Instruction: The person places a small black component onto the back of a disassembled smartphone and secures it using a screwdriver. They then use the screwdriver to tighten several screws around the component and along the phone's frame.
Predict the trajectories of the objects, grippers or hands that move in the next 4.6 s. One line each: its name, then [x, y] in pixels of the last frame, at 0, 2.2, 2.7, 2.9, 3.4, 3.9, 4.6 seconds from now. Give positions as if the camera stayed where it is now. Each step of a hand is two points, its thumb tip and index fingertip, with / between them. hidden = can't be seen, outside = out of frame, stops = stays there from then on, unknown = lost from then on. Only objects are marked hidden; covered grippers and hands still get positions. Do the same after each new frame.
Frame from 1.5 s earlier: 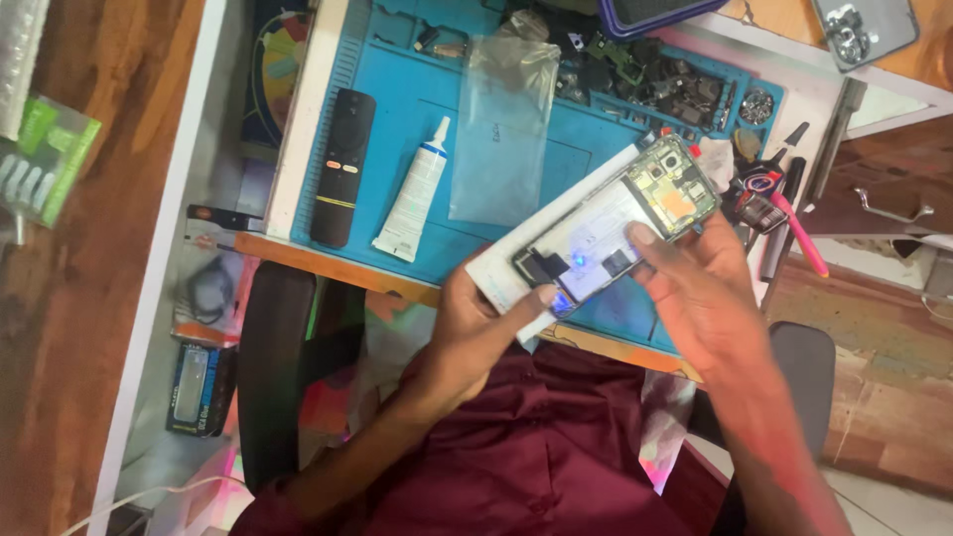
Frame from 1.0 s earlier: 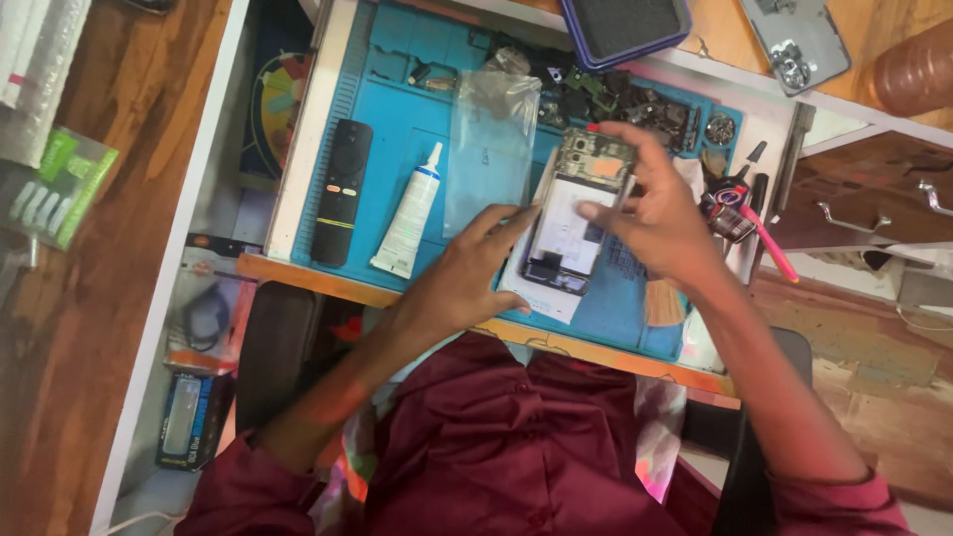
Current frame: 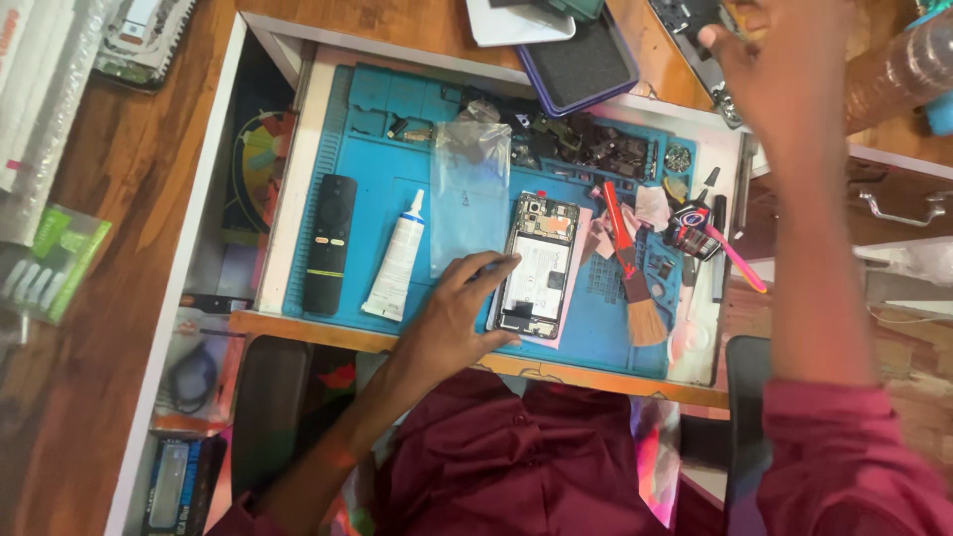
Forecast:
black motherboard cover: [685, 15] [685, 15] [781, 17] [747, 105] [554, 262] [530, 217] [577, 194]
left hand: [518, 350]/[518, 258] [522, 348]/[521, 257] [519, 322]/[514, 253] [521, 283]/[518, 232] [531, 239]/[553, 235] [510, 228]/[508, 215] [527, 260]/[523, 226]

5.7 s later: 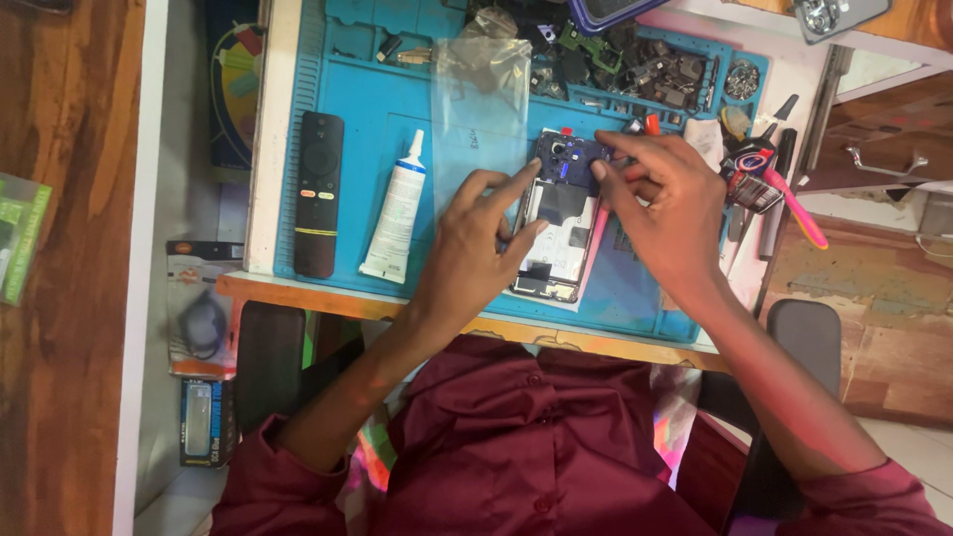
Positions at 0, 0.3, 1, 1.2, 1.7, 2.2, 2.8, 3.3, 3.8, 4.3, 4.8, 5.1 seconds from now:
opened smartphone on white backing: [561, 220] [561, 220] [561, 220] [561, 220] [563, 233] [554, 243] [555, 241] [560, 241] [550, 233] stops
black motherboard cover: [567, 174] [565, 175] [566, 176] [569, 175] [577, 193] [570, 209] [566, 208] [571, 208] [557, 194] stops
left hand: [543, 228]/[536, 162] [552, 238]/[537, 166] [556, 238]/[536, 175] [560, 251]/[539, 168] [555, 251]/[543, 185] [530, 186]/[532, 154] [533, 187]/[543, 173] [536, 184]/[545, 174] [525, 168]/[526, 155] [526, 189]/[540, 163] stops
right hand: [600, 170]/[600, 133] [599, 168]/[600, 135] [589, 180]/[595, 146] [587, 179]/[606, 129] [572, 193]/[601, 159] [569, 203]/[598, 133] [583, 181]/[586, 172] [577, 180]/[586, 171] [592, 174]/[582, 174] [600, 185]/[579, 165] [593, 199]/[573, 169] [580, 210]/[568, 171]

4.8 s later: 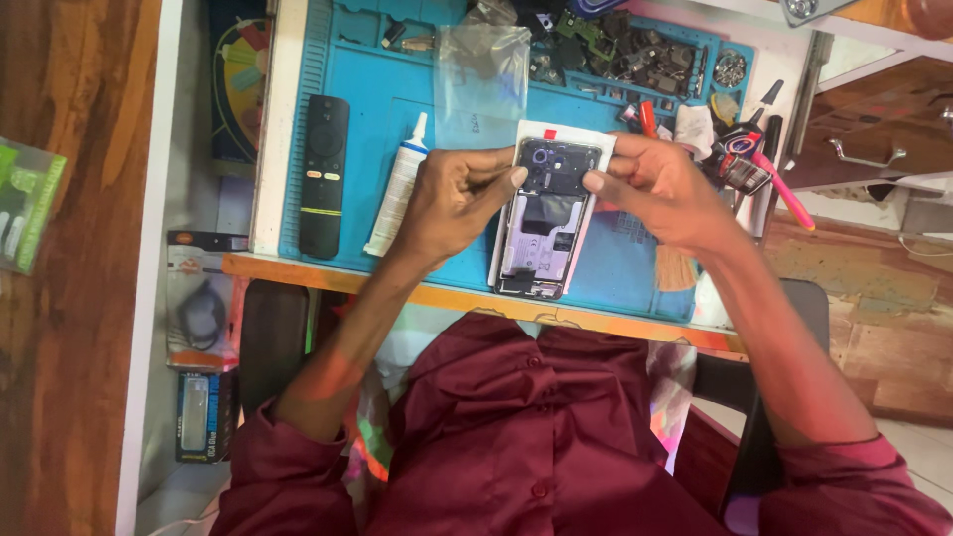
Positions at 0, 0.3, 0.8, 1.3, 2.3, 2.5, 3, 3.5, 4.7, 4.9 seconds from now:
red-handled paintbrush: hidden [665, 195] [665, 195] [665, 195] [665, 195] [665, 195] [665, 195] [657, 215] stops
small pale pink cloth: [694, 128] [694, 128] [694, 128] [694, 128] [694, 128] [694, 128] [694, 128] [678, 152] [690, 181] [690, 181]
left hand: [523, 176]/[538, 151] [524, 175]/[535, 153] [525, 173]/[533, 150] [526, 175]/[532, 149] [524, 168]/[526, 144] [521, 170]/[513, 146] [516, 167]/[514, 153] [493, 135]/[493, 118] [507, 150]/[507, 130] [509, 150]/[509, 132]
right hand: [588, 184]/[569, 156] [576, 195]/[563, 158] [561, 186]/[559, 152] [553, 187]/[555, 152] [582, 157]/[571, 162] [586, 158]/[591, 148] [693, 124]/[702, 112] [666, 162]/[672, 130] outside outside

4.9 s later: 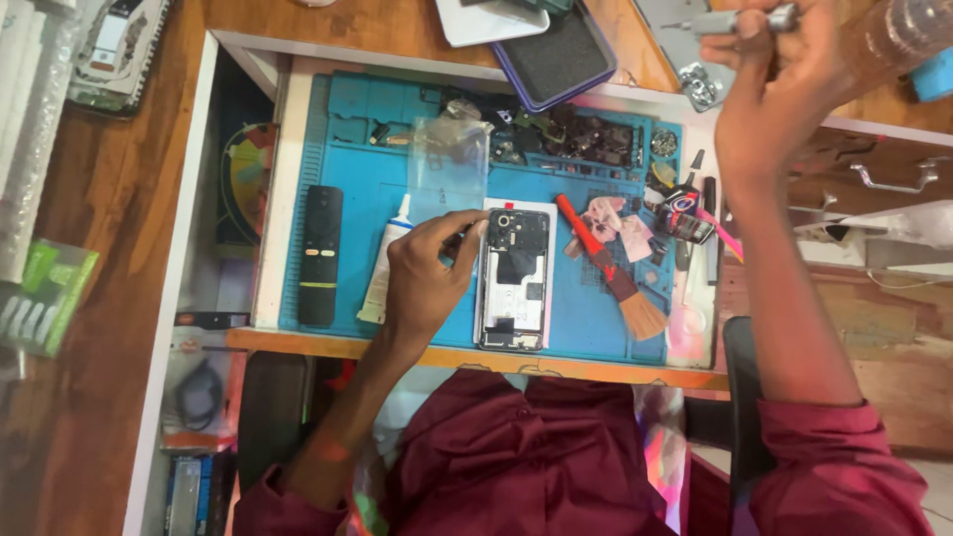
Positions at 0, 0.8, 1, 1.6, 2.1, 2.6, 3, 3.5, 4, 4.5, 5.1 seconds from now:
silver precision screwdriver: [730, 22] [804, 18] [799, 12] outside [809, 2] [800, 6] [791, 8] [799, 5] [723, 71] [565, 223] [562, 226]
left hand: [483, 225]/[481, 211] [484, 223]/[482, 210] [484, 224]/[482, 210] [486, 226]/[485, 209] [488, 229]/[486, 211] [487, 231]/[486, 213] [496, 241]/[497, 224] [497, 246]/[497, 231] [507, 244]/[505, 220] [514, 278]/[503, 234] [511, 262]/[507, 243]
right hand: [757, 11]/[762, 2] outside outside outside outside outside outside outside [764, 48]/[742, 52] [590, 202]/[574, 187] [583, 210]/[569, 192]

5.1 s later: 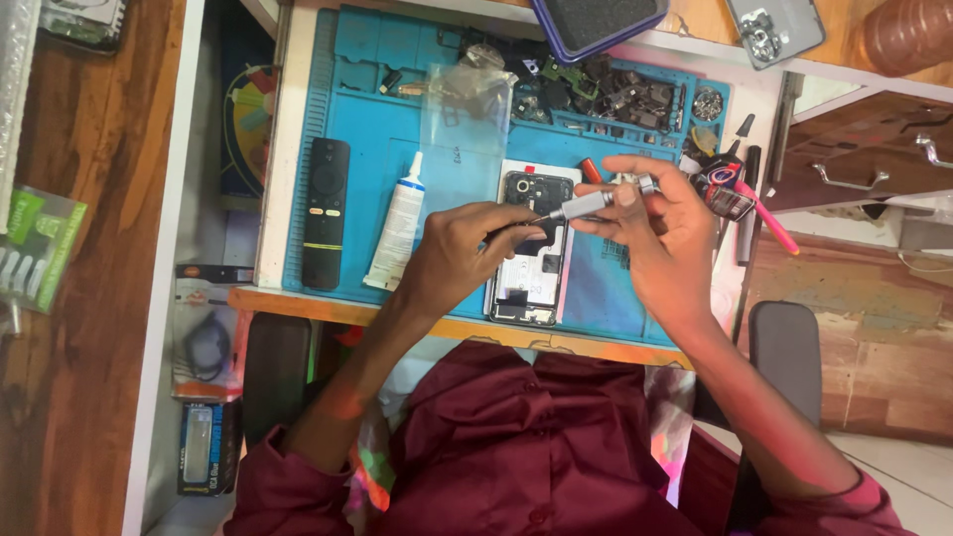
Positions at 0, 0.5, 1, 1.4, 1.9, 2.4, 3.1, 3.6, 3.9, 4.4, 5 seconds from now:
silver precision screwdriver: [596, 201] [601, 197] [604, 196] [606, 191] [609, 193] [654, 181] [643, 166] [649, 135] [642, 124] [595, 158] [603, 178]
left hand: [535, 236]/[531, 215] [530, 233]/[525, 212] [534, 236]/[533, 220] [536, 234]/[533, 213] [531, 233]/[536, 213] [514, 222]/[523, 206] [494, 216]/[514, 224] [530, 179]/[537, 168] [534, 178]/[534, 162] [478, 273]/[478, 258] [476, 295]/[468, 295]
right hand: [622, 184]/[607, 163] [627, 184]/[614, 158] [610, 195]/[637, 136] [617, 189]/[643, 132] [618, 190]/[644, 132] [663, 180]/[691, 131] [651, 168]/[664, 130] [656, 147]/[665, 132] [647, 128]/[650, 110] [606, 168]/[613, 150] [610, 185]/[625, 152]

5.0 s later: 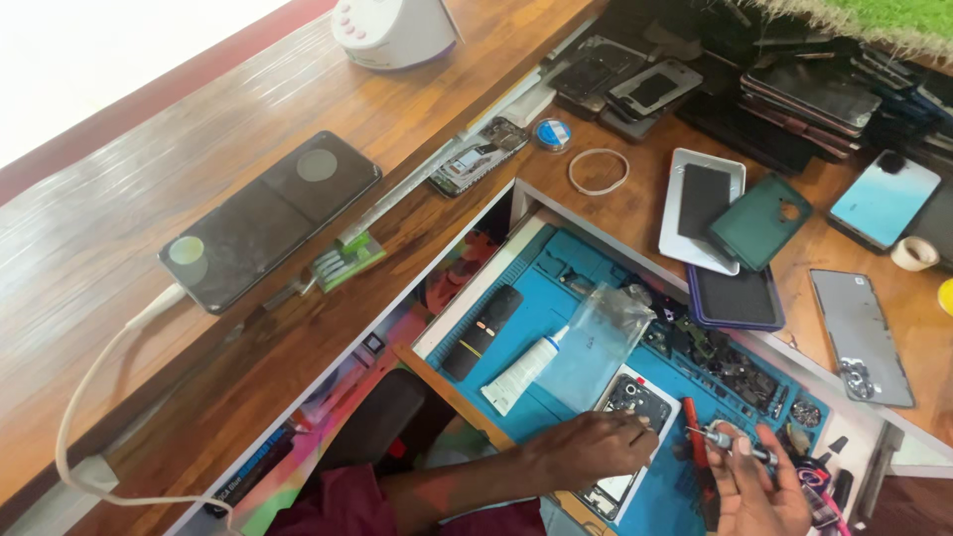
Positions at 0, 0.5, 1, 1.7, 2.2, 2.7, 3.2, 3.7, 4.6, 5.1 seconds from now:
silver precision screwdriver: [737, 444] [737, 448] [753, 423] [738, 424] [723, 442] [723, 459] [729, 456] [730, 457] [730, 451] [700, 450]
left hand: [636, 456]/[634, 451] [640, 450]/[640, 444] [644, 437]/[651, 434] [668, 444]/[675, 421] [656, 452]/[663, 441] [655, 462]/[664, 455] [668, 463]/[669, 448] [661, 460]/[668, 451] [652, 460]/[668, 447] [652, 463]/[668, 447]
right hand: [744, 449]/[759, 434] [743, 444]/[763, 438] [752, 427]/[800, 428] [728, 422]/[784, 410] [714, 436]/[763, 429] [713, 452]/[764, 447] [716, 450]/[771, 447] [716, 451]/[772, 446] [708, 450]/[766, 436] [715, 474]/[708, 429]

